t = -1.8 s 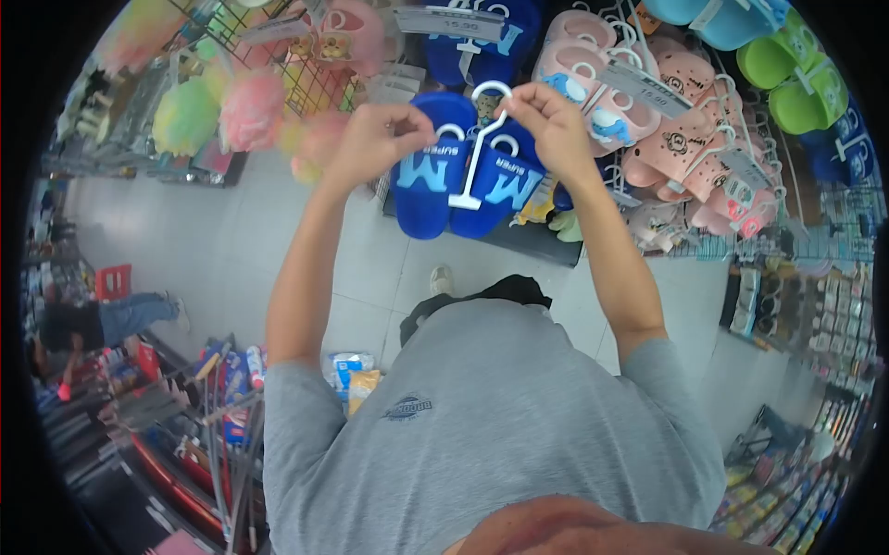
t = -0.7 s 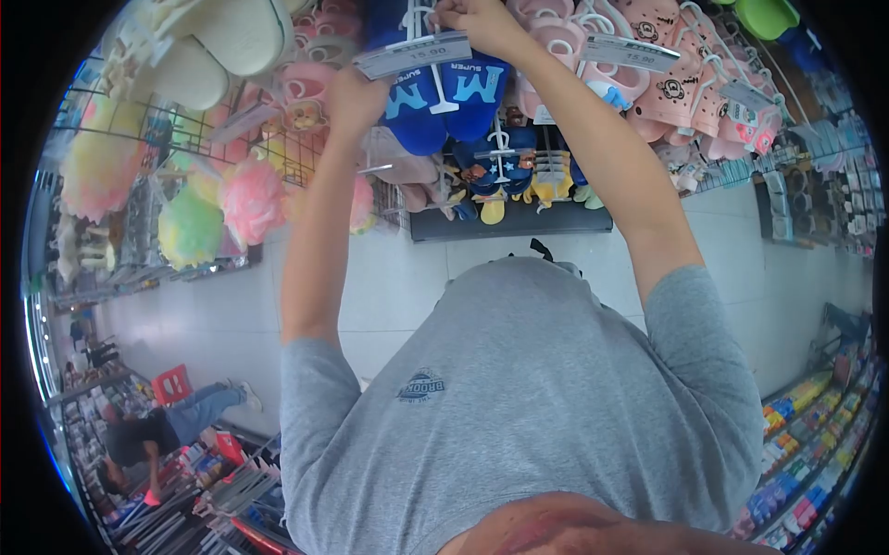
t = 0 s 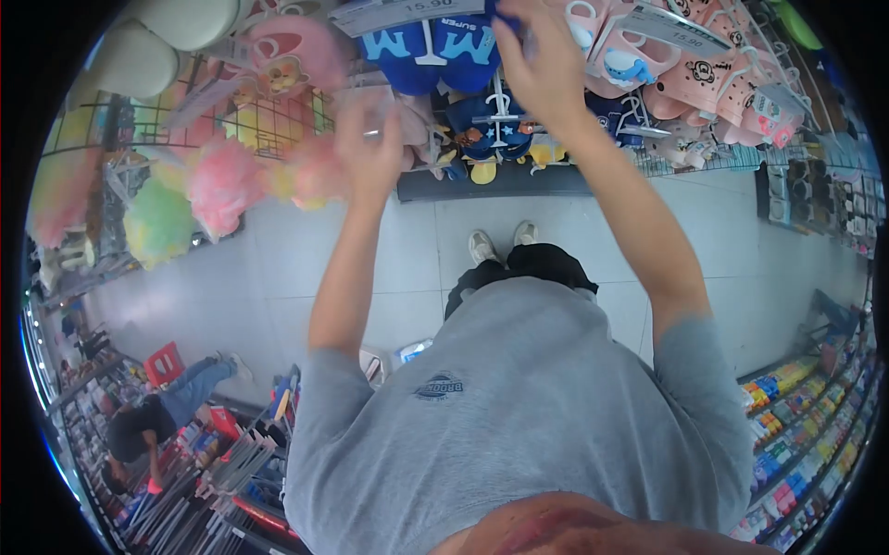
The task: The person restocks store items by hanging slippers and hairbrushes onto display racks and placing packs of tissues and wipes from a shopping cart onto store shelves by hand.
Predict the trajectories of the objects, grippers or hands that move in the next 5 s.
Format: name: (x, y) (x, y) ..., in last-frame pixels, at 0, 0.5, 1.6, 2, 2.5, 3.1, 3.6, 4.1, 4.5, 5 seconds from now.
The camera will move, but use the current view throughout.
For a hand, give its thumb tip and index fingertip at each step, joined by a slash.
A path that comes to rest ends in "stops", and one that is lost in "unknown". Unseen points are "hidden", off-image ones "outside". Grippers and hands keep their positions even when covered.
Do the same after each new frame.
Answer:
left hand: (396, 110)/(386, 98) (449, 320)/(445, 328) (689, 213)/(681, 212) (776, 159)/(772, 156) (723, 133)/(721, 139) (699, 13)/(694, 15) outside outside unknown
right hand: (502, 31)/(507, 12) (648, 318)/(648, 319) (763, 287)/(760, 289) (772, 250)/(768, 252) (790, 135)/(788, 137) (763, 51)/(762, 53) (737, 17)/(738, 20) unknown

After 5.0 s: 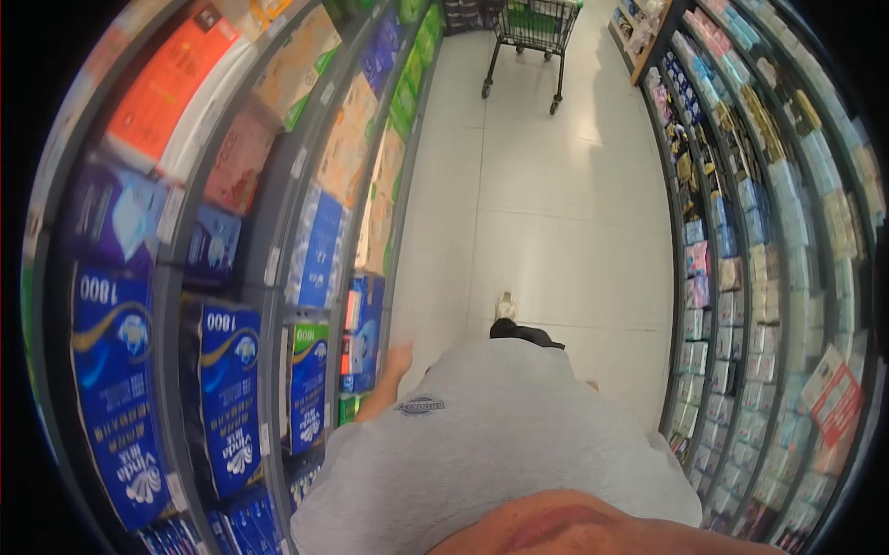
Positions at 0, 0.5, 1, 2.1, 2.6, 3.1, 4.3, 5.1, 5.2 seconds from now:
brown wooden hairbrush: hidden hidden hidden outside outside outside outside (489, 68) (493, 105)
left hand: (409, 340)/(407, 347) (429, 239)/(428, 249) (463, 65)/(460, 71) outside outside outside outside (519, 74)/(504, 84) (524, 108)/(510, 121)
right hand: (569, 385)/(576, 384) (568, 142)/(567, 147) (608, 145)/(608, 150) outside outside outside outside (452, 51)/(443, 60) (451, 89)/(443, 101)

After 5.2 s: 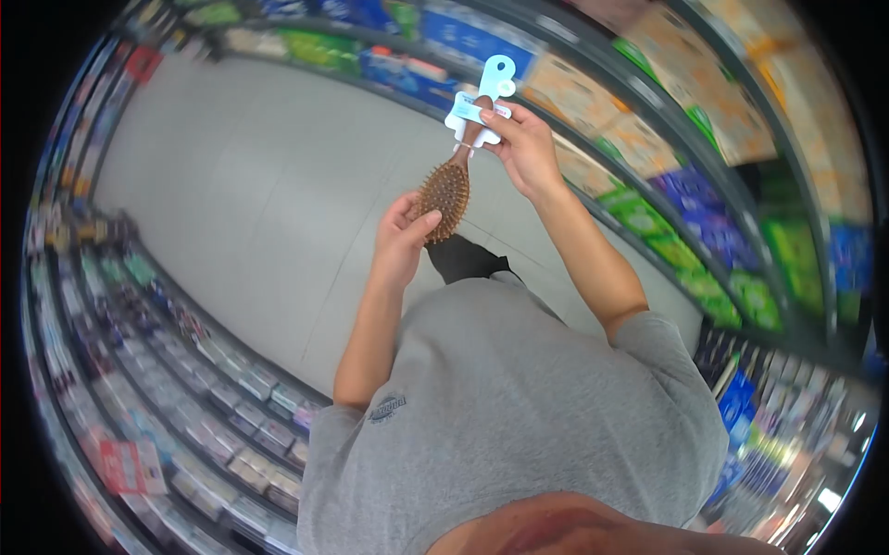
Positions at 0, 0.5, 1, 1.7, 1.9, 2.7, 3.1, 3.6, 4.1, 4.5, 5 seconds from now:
brown wooden hairbrush: (456, 171) (228, 119) (165, 112) (133, 103) (121, 98) (125, 71) (129, 61) (134, 39) (148, 8) hidden hidden
left hand: (435, 214)/(432, 191) (191, 131)/(192, 130) (127, 126)/(130, 125) (105, 108)/(107, 108) (96, 103)/(96, 103) (92, 86)/(95, 82) unknown
right hand: (490, 111)/(482, 103) (190, 72)/(193, 74) (125, 91)/(128, 89) (107, 84)/(109, 84) (95, 82)/(97, 81) unknown

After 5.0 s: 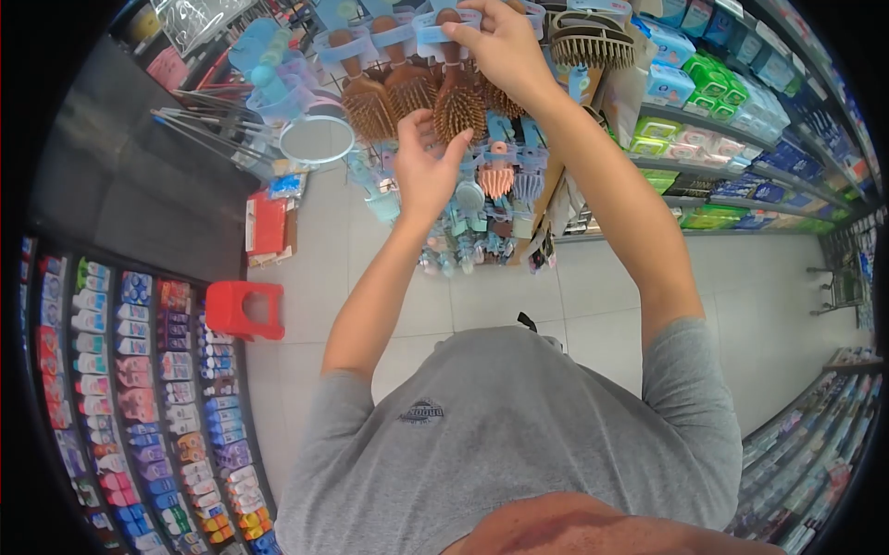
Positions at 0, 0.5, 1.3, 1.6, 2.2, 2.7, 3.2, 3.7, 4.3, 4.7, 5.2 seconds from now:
brown wooden hairbrush: (456, 86) (464, 76) (435, 98) hidden hidden hidden hidden hidden hidden hidden hidden
left hand: (468, 133)/(435, 114) (478, 118)/(443, 107) (428, 377)/(423, 371) (482, 326)/(474, 325) (692, 301)/(687, 300) (725, 277)/(720, 277) (795, 303)/(792, 301) (792, 291)/(790, 292) (843, 286)/(841, 286) (832, 282)/(831, 282) (839, 277)/(838, 278)
right hand: (448, 26)/(451, 15) (451, 18)/(464, 1) (589, 353)/(591, 353) (628, 443)/(623, 445) (708, 398)/(704, 399) (742, 412)/(738, 413) (759, 395)/(756, 397) (831, 350)/(829, 351) (819, 357)/(818, 358) (832, 351)/(830, 352) (861, 314)/(860, 315)

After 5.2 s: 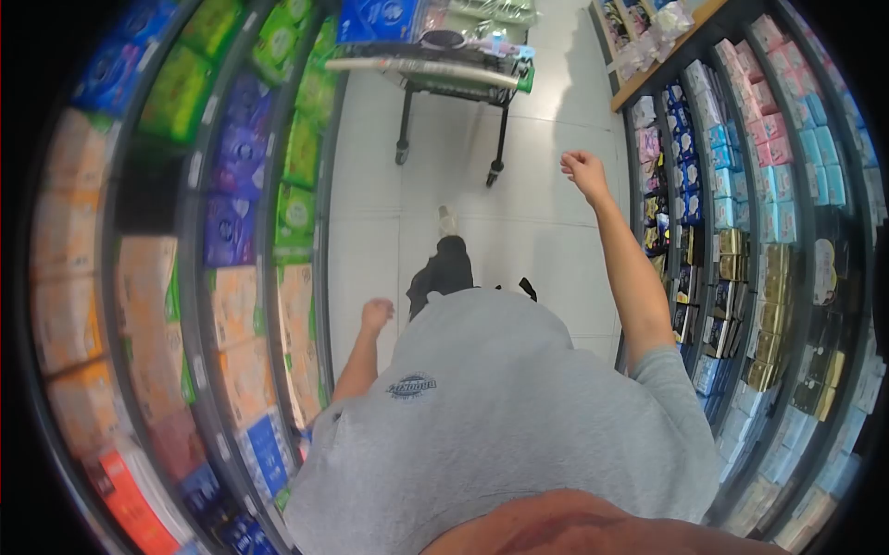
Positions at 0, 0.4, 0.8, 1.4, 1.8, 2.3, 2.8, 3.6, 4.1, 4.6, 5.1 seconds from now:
pink hairbrush with black cushion: (464, 43) (464, 43) (469, 42) (468, 23) (432, 55) (397, 214) (436, 487) outside outside outside outside
left hand: (388, 300)/(391, 303) (422, 35)/(421, 33) (447, 39)/(442, 30) (442, 27)/(435, 10) (426, 82)/(409, 79) (420, 244)/(406, 241) (463, 496)/(455, 490) outside outside outside outside
right hand: (564, 156)/(563, 158) (528, 60)/(540, 60) (508, 54)/(522, 45) (515, 33)/(521, 28) (459, 14)/(455, 14) (363, 161)/(354, 162) (404, 501)/(388, 493) outside outside outside outside

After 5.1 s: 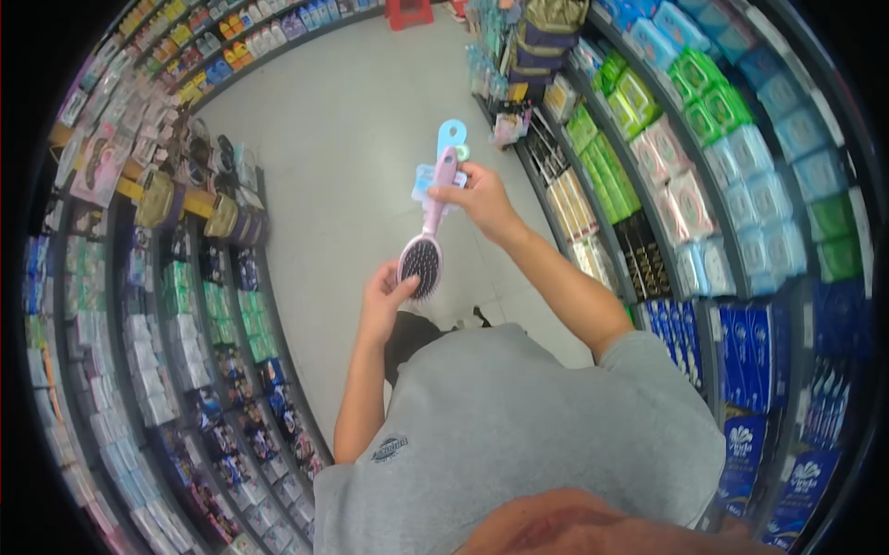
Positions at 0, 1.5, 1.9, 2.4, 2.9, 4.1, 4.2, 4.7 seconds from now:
pink hairbrush with black cushion: (428, 234) outside (448, 5) (453, 0) (459, 1) outside stops
left hand: (416, 279)/(412, 264) outside (425, 2)/(435, 2) outside outside outside outside outside
right hand: (437, 190)/(436, 177) outside outside outside outside outside stops

